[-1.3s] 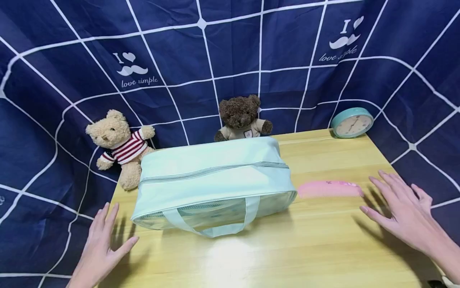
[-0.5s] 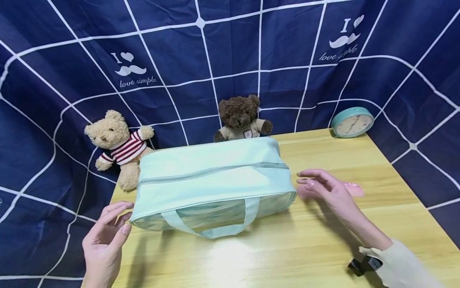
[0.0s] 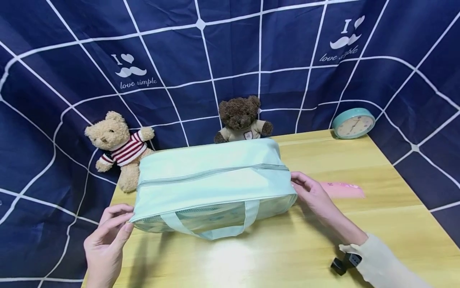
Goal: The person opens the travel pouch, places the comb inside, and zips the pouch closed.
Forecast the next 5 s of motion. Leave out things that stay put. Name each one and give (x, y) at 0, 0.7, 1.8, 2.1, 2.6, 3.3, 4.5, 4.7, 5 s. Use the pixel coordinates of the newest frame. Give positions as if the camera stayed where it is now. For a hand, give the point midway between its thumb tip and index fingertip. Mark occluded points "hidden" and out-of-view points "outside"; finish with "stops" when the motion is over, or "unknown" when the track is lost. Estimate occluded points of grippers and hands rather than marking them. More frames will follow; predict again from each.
right hand: (293, 181) (294, 182) (302, 182) (306, 175) (304, 168) (293, 165) (277, 164) (270, 165) (260, 165)

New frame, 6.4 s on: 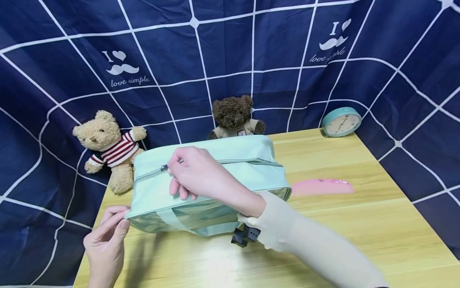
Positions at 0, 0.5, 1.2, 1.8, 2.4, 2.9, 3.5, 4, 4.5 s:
left hand: (134, 216) (133, 216) (133, 215) (134, 216) (129, 216) (127, 214) (132, 189) (147, 181) (158, 181)
right hand: (174, 172) (150, 176) (134, 184) (133, 191) (124, 178) (153, 175) (227, 162) (297, 156) (326, 167)

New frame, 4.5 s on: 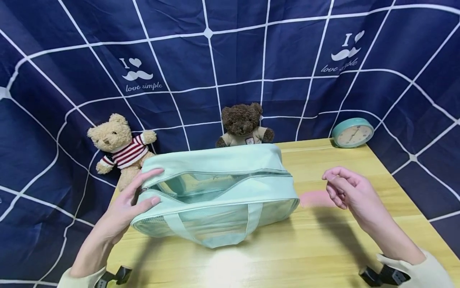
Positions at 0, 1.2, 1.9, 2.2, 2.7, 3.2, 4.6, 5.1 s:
pink plastic comb: (320, 198) (320, 198) (334, 196) (334, 193) (341, 189) (337, 153) (213, 178) (205, 180)
right hand: (336, 178) (354, 189) (349, 201) (350, 198) (359, 189) (367, 158) (238, 169) (236, 179)

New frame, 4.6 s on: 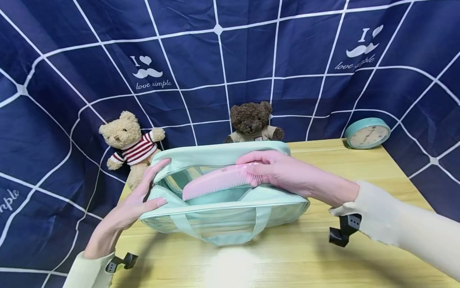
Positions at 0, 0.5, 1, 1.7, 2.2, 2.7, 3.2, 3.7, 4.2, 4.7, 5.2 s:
pink plastic comb: (221, 180) (216, 182) (214, 191) (218, 194) (205, 199) (205, 199) (205, 199) (205, 199) hidden hidden hidden
left hand: (173, 180) (173, 181) (174, 181) (173, 182) (173, 181) (170, 181) (146, 184) (150, 190) (152, 193) (153, 195) unknown
right hand: (247, 169) (244, 179) (238, 183) (242, 193) (241, 191) (240, 184) (233, 170) (186, 179) (158, 187) (160, 190) (159, 192)

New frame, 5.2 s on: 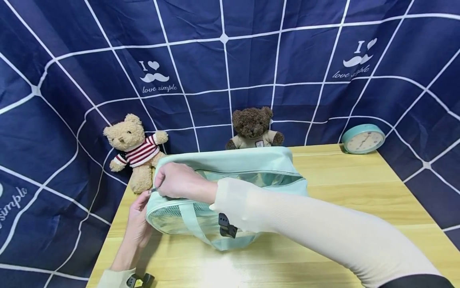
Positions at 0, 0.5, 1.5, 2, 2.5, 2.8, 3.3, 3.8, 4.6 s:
right hand: (167, 191) (164, 192) (161, 195) (161, 185) (166, 188) (164, 184) (162, 178) (168, 178) (183, 189)

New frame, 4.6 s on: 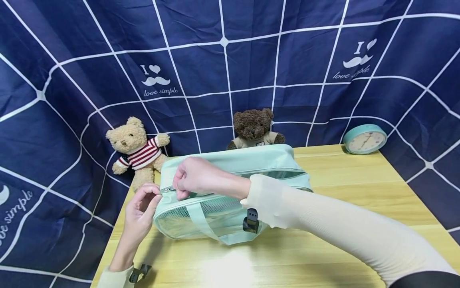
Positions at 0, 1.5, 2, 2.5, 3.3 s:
right hand: (184, 191) (218, 168) (259, 158) (301, 158) (335, 174)

